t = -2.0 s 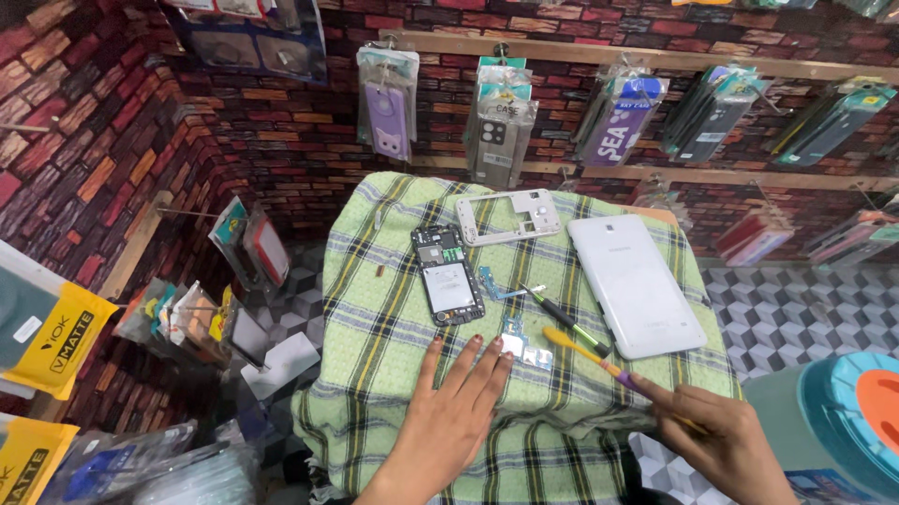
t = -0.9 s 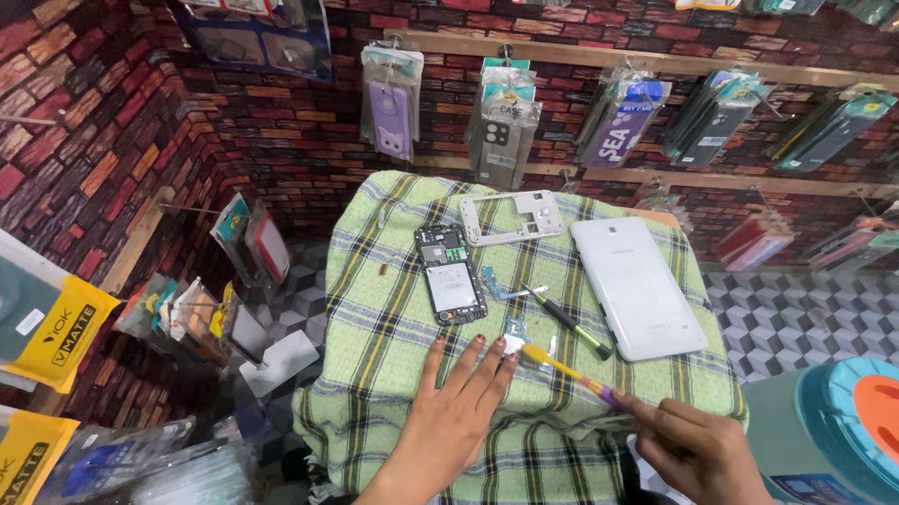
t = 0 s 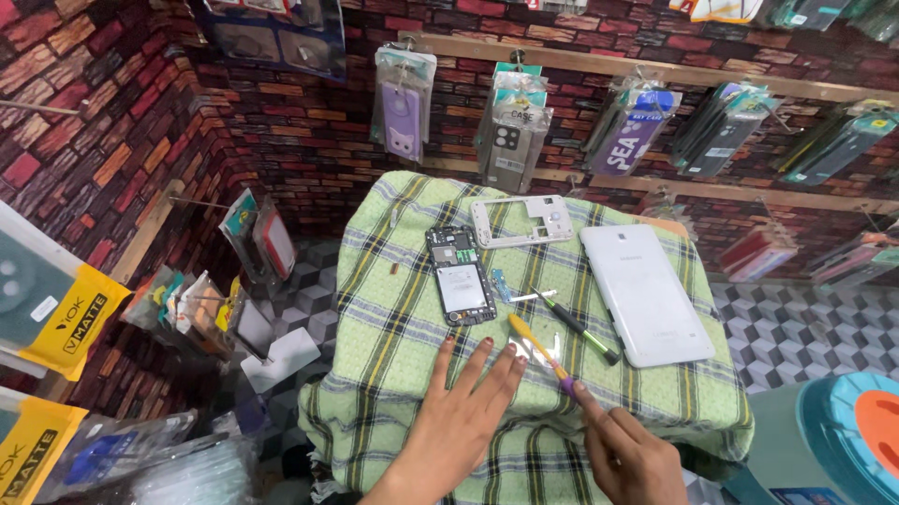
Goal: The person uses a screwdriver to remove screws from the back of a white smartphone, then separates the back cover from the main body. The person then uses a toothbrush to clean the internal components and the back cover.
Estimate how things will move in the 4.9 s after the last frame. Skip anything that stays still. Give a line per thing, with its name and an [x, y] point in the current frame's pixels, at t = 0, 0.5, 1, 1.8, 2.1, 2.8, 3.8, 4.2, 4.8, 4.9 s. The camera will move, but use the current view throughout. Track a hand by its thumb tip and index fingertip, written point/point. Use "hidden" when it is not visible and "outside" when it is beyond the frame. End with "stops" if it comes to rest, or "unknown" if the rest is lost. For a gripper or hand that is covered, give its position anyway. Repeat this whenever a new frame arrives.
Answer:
yellow and purple toothbrush: [566, 382] [587, 399] [589, 408] [573, 385] [619, 407] [621, 418] [606, 389] [607, 381] [620, 395] [622, 395]
blue circuit board with silver shields: [531, 349] [531, 349] [531, 349] [550, 343] [549, 340] [552, 346] [556, 352] stops
left hand: [478, 419]/[514, 357] [478, 412]/[526, 368] [491, 414]/[536, 369] [489, 422]/[514, 357] stops
right hand: [591, 431]/[580, 391] [617, 442]/[599, 402] [625, 449]/[607, 408] [601, 432]/[593, 391] [652, 452]/[640, 410] [656, 459]/[638, 415] [635, 424]/[627, 406] [640, 421]/[629, 390] [657, 433]/[650, 410] [660, 432]/[647, 398]

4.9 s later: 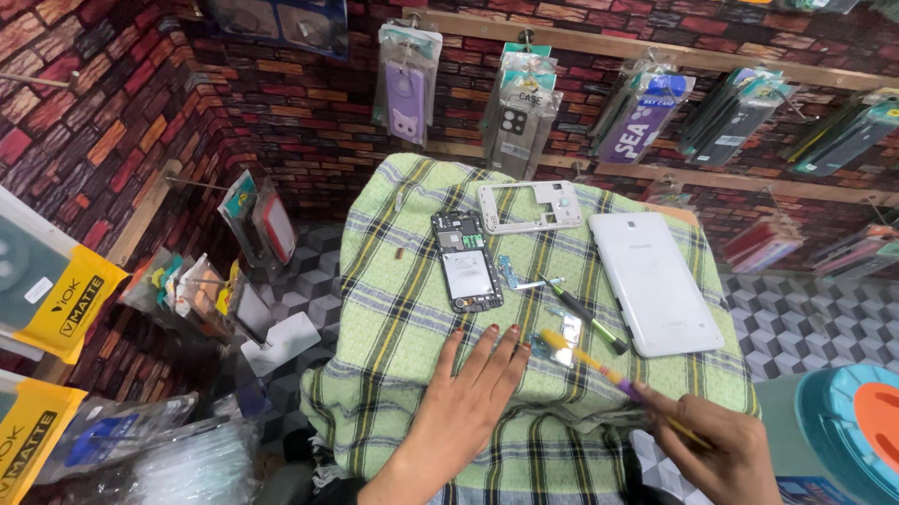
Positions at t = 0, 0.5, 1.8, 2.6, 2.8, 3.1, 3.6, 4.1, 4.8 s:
yellow and purple toothbrush: [624, 384] [617, 377] [614, 377] [652, 391] [612, 381] [654, 389] [609, 381] [639, 415] [642, 384]
left hand: [488, 397]/[518, 344] [486, 398]/[518, 344] [483, 405]/[516, 344] [486, 402]/[519, 342] [492, 417]/[536, 358] [526, 436]/[548, 373] [526, 432]/[541, 367] [522, 430]/[536, 364] [545, 438]/[545, 362]
right hand: [661, 421]/[648, 387] [653, 419]/[642, 381] [650, 421]/[636, 378] [692, 424]/[679, 397] [647, 422]/[636, 390] [688, 426]/[677, 395] [647, 427]/[636, 389] [683, 450]/[662, 415] [673, 418]/[666, 393]

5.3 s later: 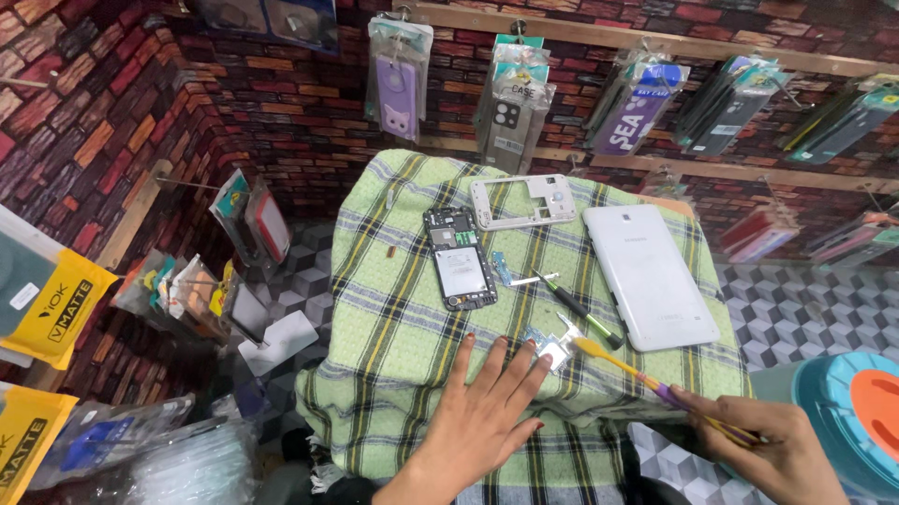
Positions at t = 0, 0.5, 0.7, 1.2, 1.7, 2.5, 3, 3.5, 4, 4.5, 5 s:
yellow and purple toothbrush: [662, 390] [643, 380] [638, 375] [652, 392] [780, 382] [635, 360] [569, 373] [558, 399] [579, 384] [635, 380] [628, 378]
blue circuit board with silver shields: [556, 345] [554, 348] [555, 348] [551, 346] [558, 344] [558, 342] [560, 353] [551, 363] [544, 358] [558, 349] [560, 349]
left hand: [540, 426]/[542, 356] [536, 423]/[542, 356] [535, 422]/[541, 355] [533, 421]/[539, 356] [526, 414]/[541, 355] [529, 419]/[544, 357] [531, 427]/[539, 356] [526, 422]/[525, 353] [517, 418]/[526, 359] [504, 408]/[537, 356] [507, 425]/[548, 364]
right hand: [696, 424]/[683, 395] [670, 420]/[666, 392] [658, 418]/[652, 380] [677, 437]/[663, 397] [762, 419]/[762, 370] [615, 381]/[609, 353] [586, 414]/[576, 366] [577, 427]/[564, 404] [584, 410]/[577, 397] [657, 427]/[647, 373] [646, 425]/[631, 381]

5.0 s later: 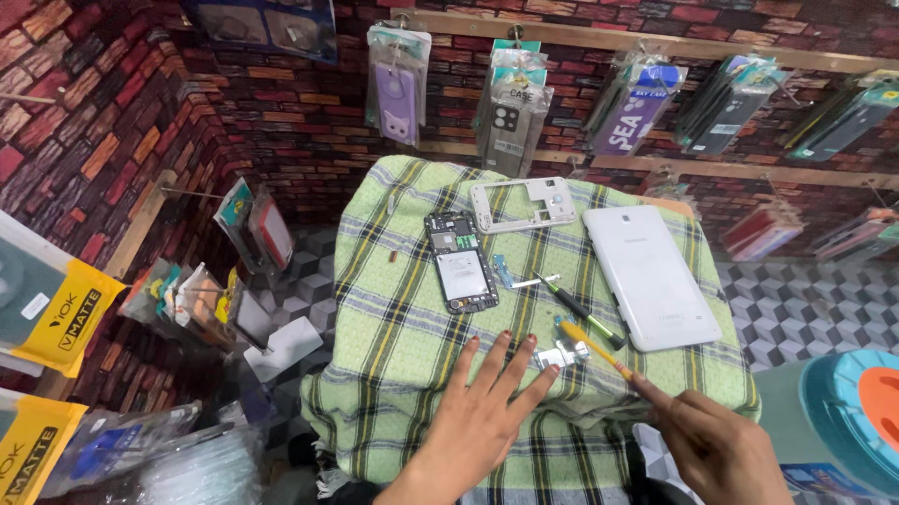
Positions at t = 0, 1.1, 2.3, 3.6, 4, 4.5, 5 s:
yellow and purple toothbrush: [632, 379] [625, 386] [621, 364] [624, 427] [626, 424] [619, 411] [633, 391]
left hand: [512, 428]/[552, 366] [514, 426]/[554, 365] [510, 420]/[553, 365] [502, 412]/[551, 363] [503, 414]/[553, 364] [506, 417]/[553, 365] [509, 410]/[556, 365]
right hand: [652, 426]/[635, 382] [652, 418]/[633, 377] [643, 402]/[629, 362] [668, 470]/[637, 429] [661, 465]/[629, 417] [644, 461]/[619, 408] [648, 441]/[630, 393]

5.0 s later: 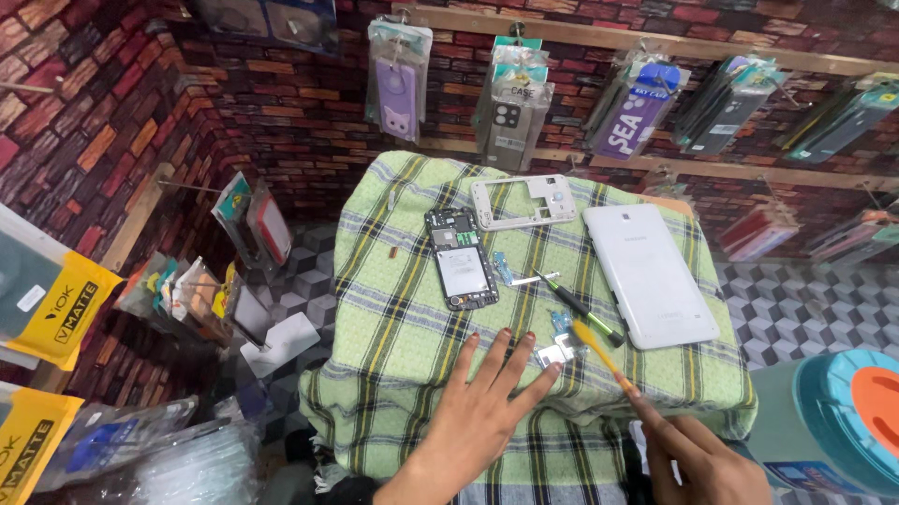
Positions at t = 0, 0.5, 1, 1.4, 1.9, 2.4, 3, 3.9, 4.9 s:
yellow and purple toothbrush: [629, 389] [583, 392] [581, 397] [582, 403] [586, 411] [598, 420] [610, 415] [616, 402] [609, 408]
right hand: [643, 439]/[627, 391] [611, 439]/[586, 396] [608, 443]/[582, 398] [609, 451]/[583, 404] [617, 457]/[592, 417] [624, 462]/[602, 422] [647, 454]/[624, 417] [642, 443]/[621, 396] [642, 439]/[620, 398]

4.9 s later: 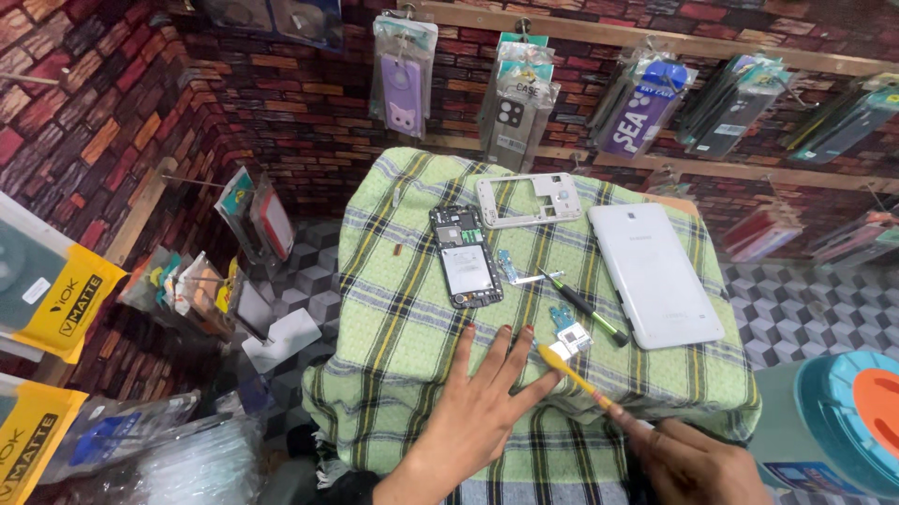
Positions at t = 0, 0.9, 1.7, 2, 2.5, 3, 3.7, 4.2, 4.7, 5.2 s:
yellow and purple toothbrush: [611, 407] [615, 369] [673, 316] [660, 301] [650, 301] stops
blue circuit board with silver shields: [569, 337] [569, 337] [569, 337] [569, 337] [557, 342] [554, 346] [588, 376] [557, 407] [465, 336] [473, 344]
opened black smartphone body: [466, 257] [466, 257] [466, 257] [466, 257] [464, 256] [475, 328] [502, 349] [502, 343] [494, 343] [499, 358]
left hand: [502, 410]/[560, 364] [503, 413]/[563, 361] [503, 411]/[562, 363] [504, 414]/[559, 363] [488, 367]/[477, 303] [489, 405]/[491, 376] [504, 420]/[530, 396] [552, 453]/[556, 369] [475, 361]/[465, 315] [494, 373]/[470, 324]
right hand: [644, 438]/[622, 397] [630, 415]/[615, 369] [690, 366]/[688, 323] [671, 345]/[668, 306] [559, 398]/[556, 353] [553, 397]/[549, 349] [598, 386]/[602, 365] [588, 420]/[578, 397] [528, 428]/[528, 381] [542, 417]/[538, 385]

